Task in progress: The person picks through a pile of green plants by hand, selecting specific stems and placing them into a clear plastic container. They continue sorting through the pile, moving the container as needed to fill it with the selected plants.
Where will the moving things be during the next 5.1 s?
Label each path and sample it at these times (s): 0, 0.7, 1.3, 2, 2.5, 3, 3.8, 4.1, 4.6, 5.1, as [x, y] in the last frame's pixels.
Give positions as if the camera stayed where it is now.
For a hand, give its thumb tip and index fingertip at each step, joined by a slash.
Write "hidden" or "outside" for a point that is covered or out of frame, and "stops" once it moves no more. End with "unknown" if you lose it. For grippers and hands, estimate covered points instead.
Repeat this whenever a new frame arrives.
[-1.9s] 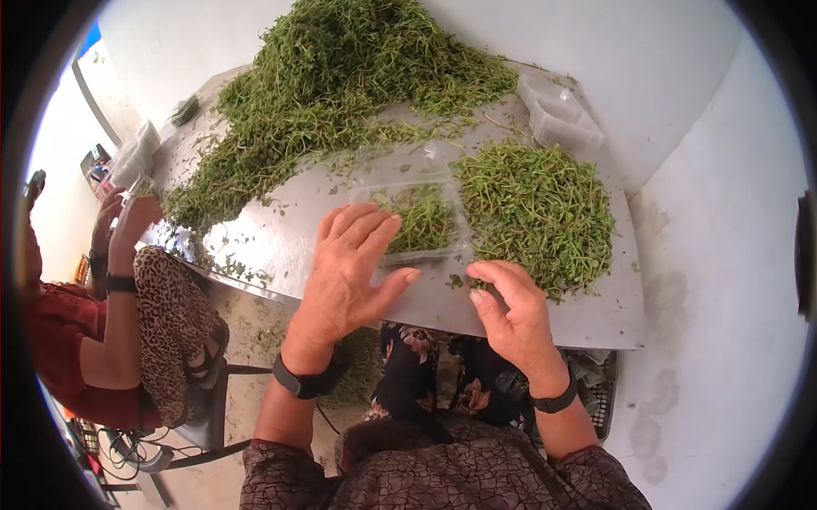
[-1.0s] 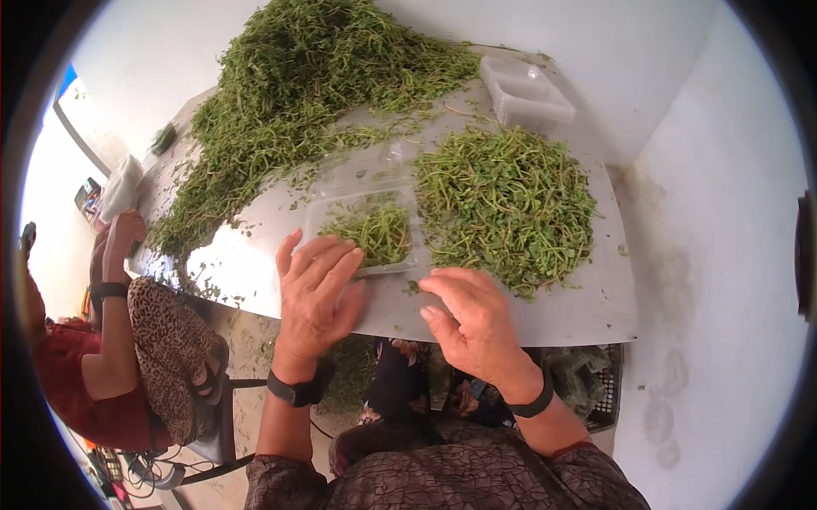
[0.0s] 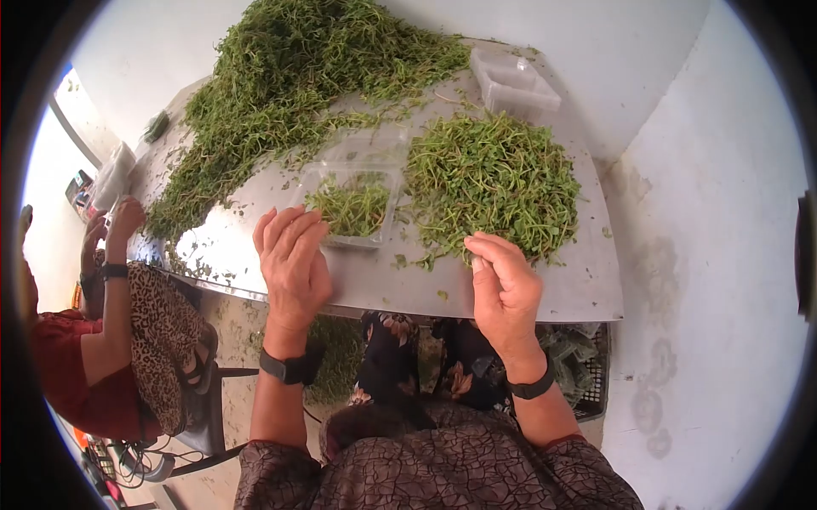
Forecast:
thin green plant stem: hidden hidden hidden [541, 221] [441, 175] [347, 177] hidden hidden hidden hidden
left hand: [307, 247]/[322, 225] [316, 245]/[315, 213] [310, 243]/[305, 215] stops
right hand: [477, 261]/[474, 244] [492, 257]/[489, 243] [533, 233]/[539, 218] [547, 220]/[548, 225] [460, 177]/[468, 180] [366, 171]/[372, 165] [441, 233]/[439, 229] [447, 227]/[447, 229] [392, 170]/[396, 171] [406, 170]/[404, 164]

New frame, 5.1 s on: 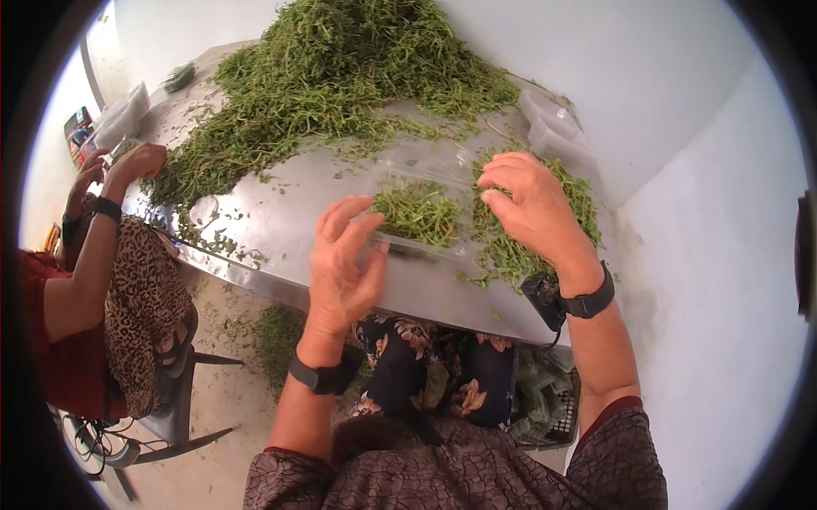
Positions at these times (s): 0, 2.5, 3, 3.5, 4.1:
right hand: [491, 194]/[488, 187] [572, 227]/[574, 232] [558, 225]/[565, 226] [573, 223]/[572, 226] [581, 191]/[578, 192]

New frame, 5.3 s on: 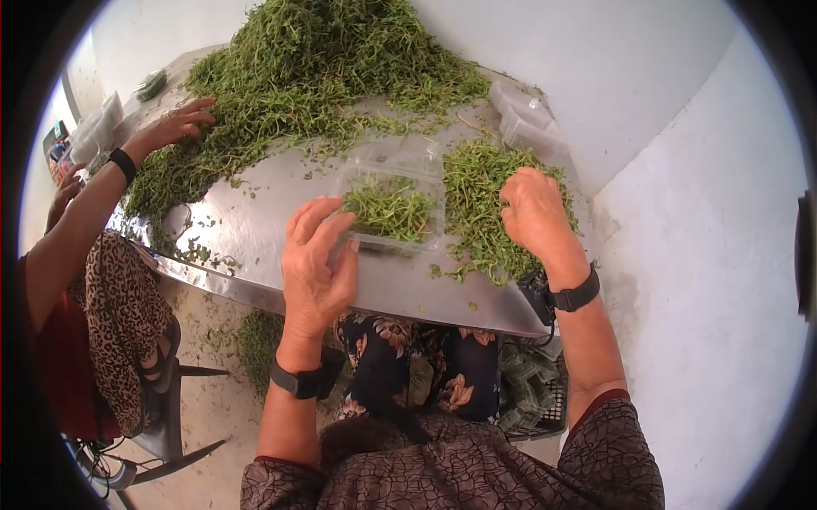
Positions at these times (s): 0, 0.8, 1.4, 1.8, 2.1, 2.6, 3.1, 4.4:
thin green plant stem: hidden [509, 202] [426, 176] [421, 196] [406, 197] stops
left hand: [342, 244]/[350, 219] [342, 245]/[350, 219] [344, 247]/[351, 218] [345, 248]/[351, 218] [340, 249]/[351, 217] [393, 245]/[391, 208] [445, 232]/[433, 197] [364, 226]/[365, 219]
right hand: [510, 211]/[509, 210] [513, 206]/[510, 207] [445, 179]/[450, 173] [460, 205]/[463, 194] [463, 253]/[464, 234] [447, 282]/[454, 242] [440, 292]/[453, 258] [444, 294]/[454, 261]

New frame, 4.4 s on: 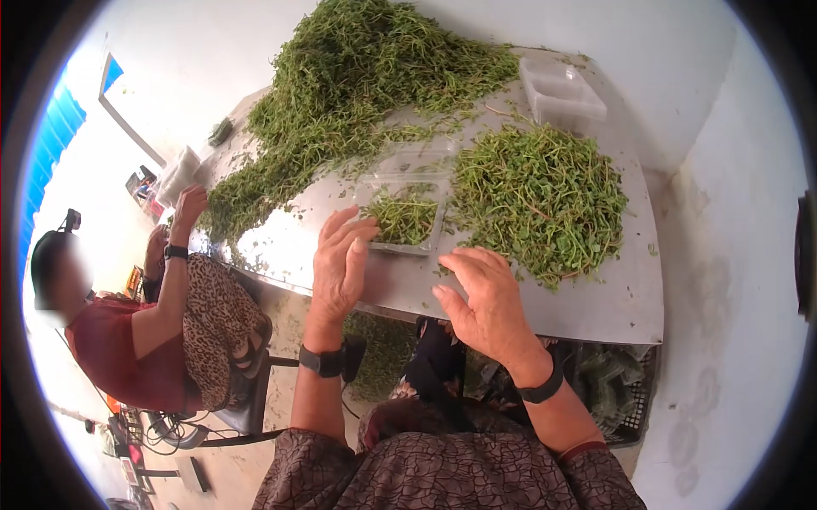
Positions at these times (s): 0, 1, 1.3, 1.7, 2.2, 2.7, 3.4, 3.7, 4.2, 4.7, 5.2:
left hand: [358, 236]/[375, 227] [363, 256]/[347, 219] [358, 259]/[348, 223] [374, 249]/[361, 212] [379, 251]/[360, 215] stops
right hand: [441, 291]/[447, 260] [441, 290]/[443, 265] [440, 289]/[443, 266] [473, 277]/[473, 259] [584, 246]/[594, 254] [595, 231]/[598, 238] [577, 188]/[581, 182] [575, 174]/[579, 176] [572, 200]/[566, 193] [558, 251]/[553, 231] [560, 239]/[557, 231]

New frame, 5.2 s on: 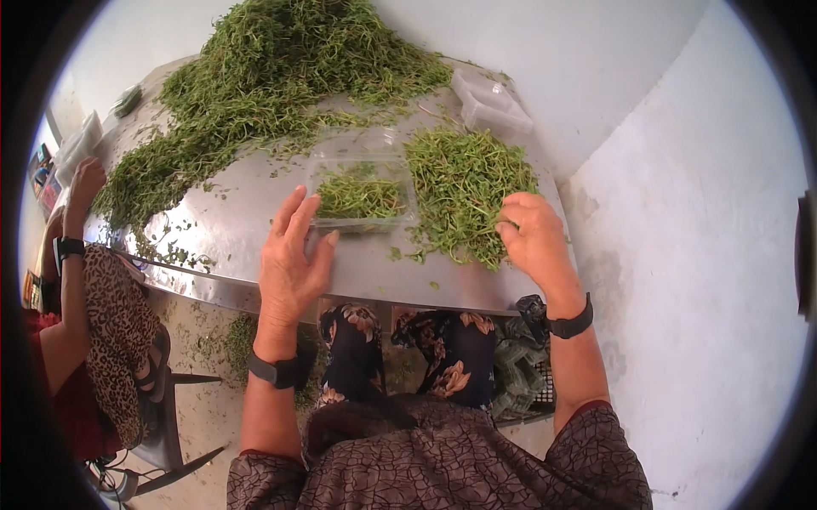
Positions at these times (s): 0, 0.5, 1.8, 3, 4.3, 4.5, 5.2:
long pale green leafy stem: [492, 227] [485, 215] [379, 179] [370, 188] [349, 184] [342, 184] [359, 175]
right hand: [504, 226]/[501, 220] [514, 194]/[514, 189] [408, 161]/[406, 149] [400, 193]/[396, 181] [369, 184]/[363, 170] [361, 190]/[352, 173] [393, 170]/[381, 147]

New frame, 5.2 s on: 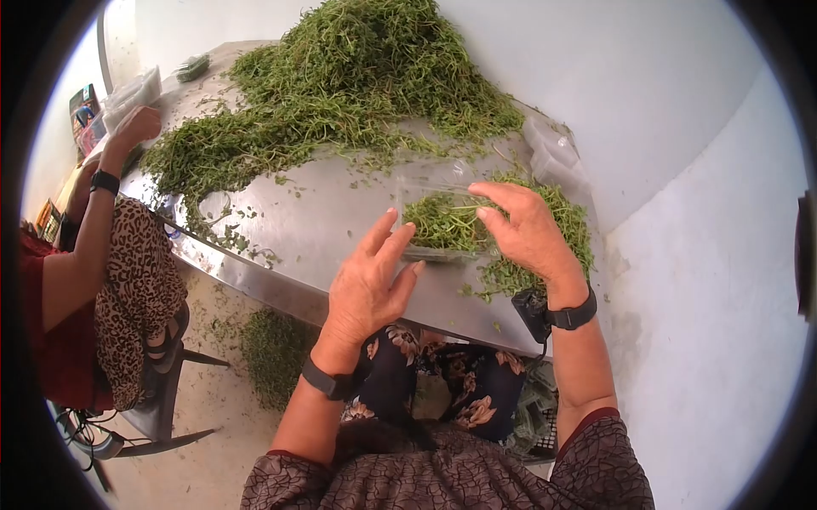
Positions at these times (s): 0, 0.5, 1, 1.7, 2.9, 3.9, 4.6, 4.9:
right hand: [483, 212]/[475, 187] [483, 219]/[479, 198] [491, 211]/[487, 202] [464, 228]/[476, 226] [515, 230]/[515, 214] [511, 231]/[507, 213] [519, 216]/[520, 216] [534, 207]/[533, 207]

